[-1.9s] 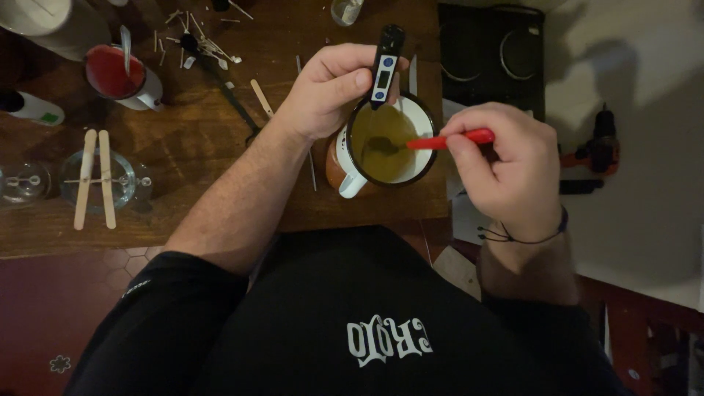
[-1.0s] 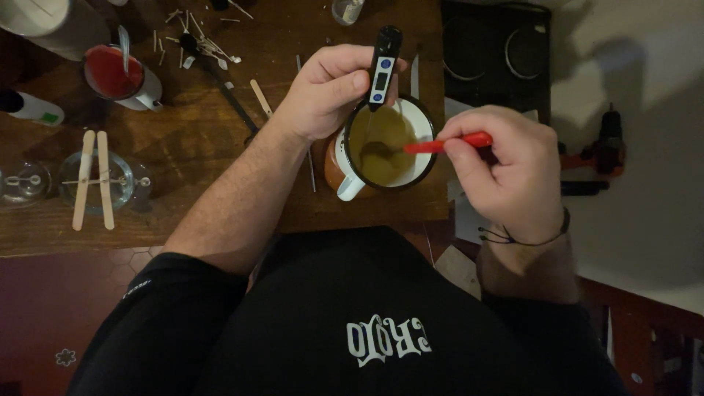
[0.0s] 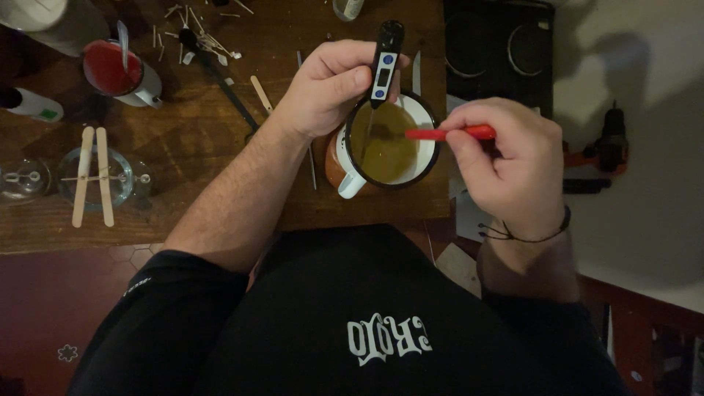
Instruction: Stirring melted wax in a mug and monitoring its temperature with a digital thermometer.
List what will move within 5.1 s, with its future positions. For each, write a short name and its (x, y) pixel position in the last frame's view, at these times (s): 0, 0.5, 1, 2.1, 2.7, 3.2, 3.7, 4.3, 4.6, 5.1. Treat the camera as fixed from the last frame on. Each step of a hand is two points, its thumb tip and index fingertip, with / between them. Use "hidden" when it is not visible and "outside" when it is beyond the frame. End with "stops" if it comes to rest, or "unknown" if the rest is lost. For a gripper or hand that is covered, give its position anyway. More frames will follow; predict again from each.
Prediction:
metal spoon with red handle: (428, 134) (427, 153) (454, 129) (486, 114) (492, 131) (430, 153) (432, 134) (428, 149) (430, 133) (424, 151)
black and white digital probe thermometer: (381, 89) (381, 89) (370, 82) (366, 68) (373, 75) (378, 80) (379, 80) (381, 84) stops
left hand: (369, 76)/(403, 61) (369, 76)/(403, 61) (355, 69)/(395, 53) (351, 58)/(384, 38) (361, 65)/(393, 44) (365, 69)/(398, 50) (367, 67)/(402, 52) (371, 70)/(402, 55) (370, 71)/(402, 55) (373, 76)/(405, 57)
right hand: (452, 126)/(446, 127) (455, 139)/(444, 143) (504, 105)/(486, 111) (551, 82)/(538, 91) (566, 109)/(551, 113) (458, 136)/(450, 144) (454, 127)/(451, 129) (454, 137)/(444, 141) (458, 128)/(448, 132) (451, 140)/(442, 142)

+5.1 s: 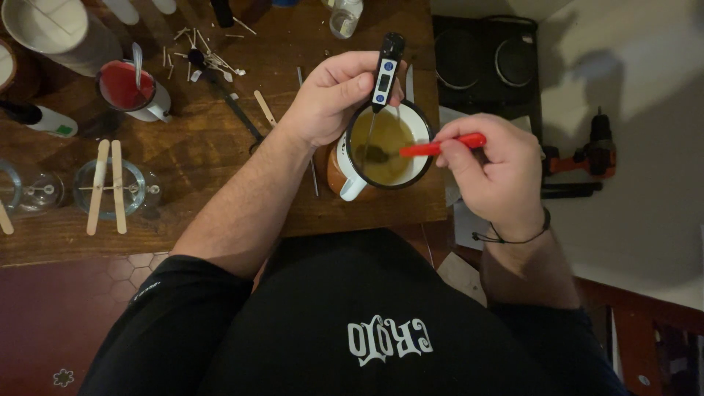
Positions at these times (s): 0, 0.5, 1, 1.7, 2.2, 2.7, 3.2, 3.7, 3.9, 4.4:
left hand: (371, 83)/(400, 65) (372, 85)/(403, 71) (372, 83)/(400, 72) (370, 87)/(395, 76) (349, 74)/(379, 62) (339, 55)/(365, 63) (333, 49)/(355, 65) stops
right hand: (446, 139)/(437, 140) (452, 129)/(444, 128) (535, 103)/(460, 88) outside outside outside outside outside outside outside

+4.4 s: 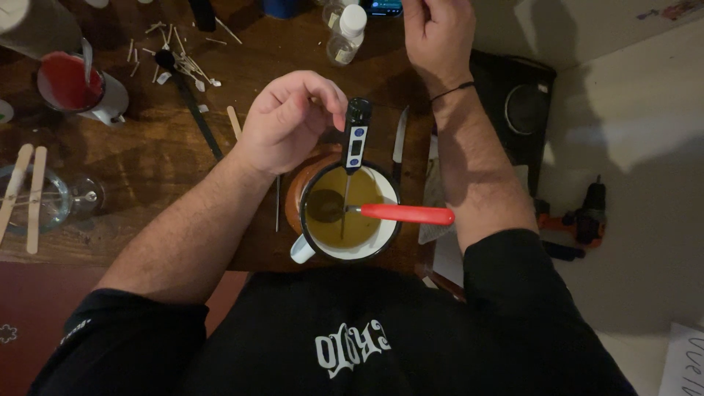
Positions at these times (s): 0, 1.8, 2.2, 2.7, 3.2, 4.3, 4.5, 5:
left hand: (303, 99)/(332, 112) (300, 98)/(329, 112) (286, 67)/(298, 96) (280, 57)/(296, 88) stops
right hand: outside/(421, 15) outside/(416, 16) (405, 27)/(393, 20) (396, 30)/(398, 20) (399, 24)/(403, 29) (410, 33)/(411, 45) (406, 36)/(416, 56) (405, 34)/(414, 55)

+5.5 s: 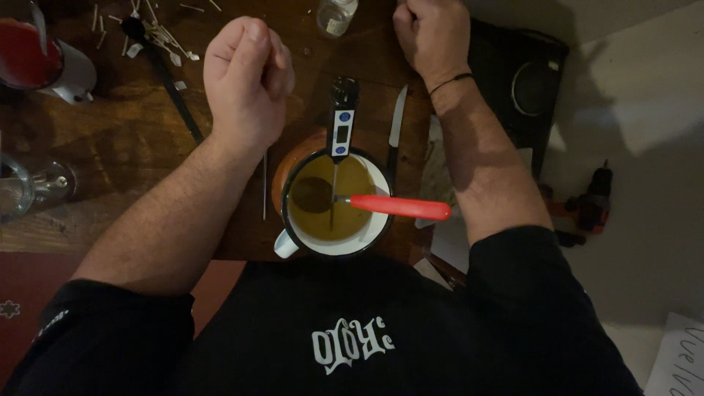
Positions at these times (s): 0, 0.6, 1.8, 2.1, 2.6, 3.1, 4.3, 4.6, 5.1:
left hand: (260, 26)/(276, 65) (264, 26)/(277, 66) (264, 26)/(280, 66) (262, 25)/(280, 65) (263, 27)/(280, 67) (269, 30)/(286, 68) (273, 32)/(288, 73) stops
right hand: (405, 4)/(417, 25) (404, 2)/outside (406, 2)/outside (408, 3)/outside (406, 3)/outside (406, 4)/outside (408, 1)/outside (407, 3)/outside (406, 0)/outside

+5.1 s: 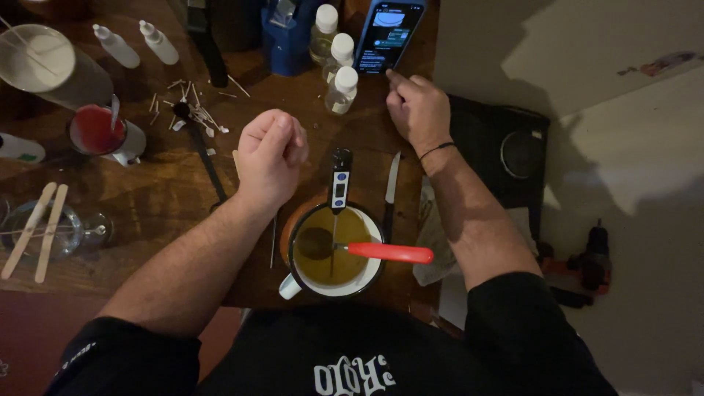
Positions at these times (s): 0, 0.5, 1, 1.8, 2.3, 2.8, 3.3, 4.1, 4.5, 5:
right hand: (394, 88)/(387, 72) (394, 88)/(387, 72) (394, 90)/(387, 74) (392, 90)/(388, 83) (393, 93)/(387, 78) (394, 91)/(388, 80) (394, 90)/(387, 78) (393, 91)/(388, 82) (394, 92)/(388, 81) (398, 90)/(396, 93)

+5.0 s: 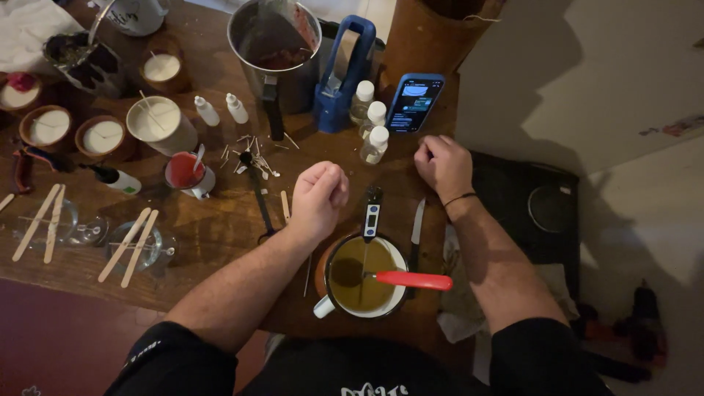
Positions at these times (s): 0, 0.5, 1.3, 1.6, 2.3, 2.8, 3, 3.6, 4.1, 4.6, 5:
left hand: (337, 166)/(341, 189) (337, 167)/(341, 186) (339, 179)/(365, 176) (339, 180)/(366, 175) (341, 180)/(364, 178) stops
right hand: (424, 145)/(422, 148) (423, 146)/(423, 148) (418, 135)/(410, 116) (407, 120)/(404, 93) (419, 136)/(412, 118) (404, 122)/(406, 94) (407, 121)/(405, 93) (416, 137)/(408, 122) (416, 141)/(404, 125) (409, 142)/(403, 122) (410, 149)/(404, 136)

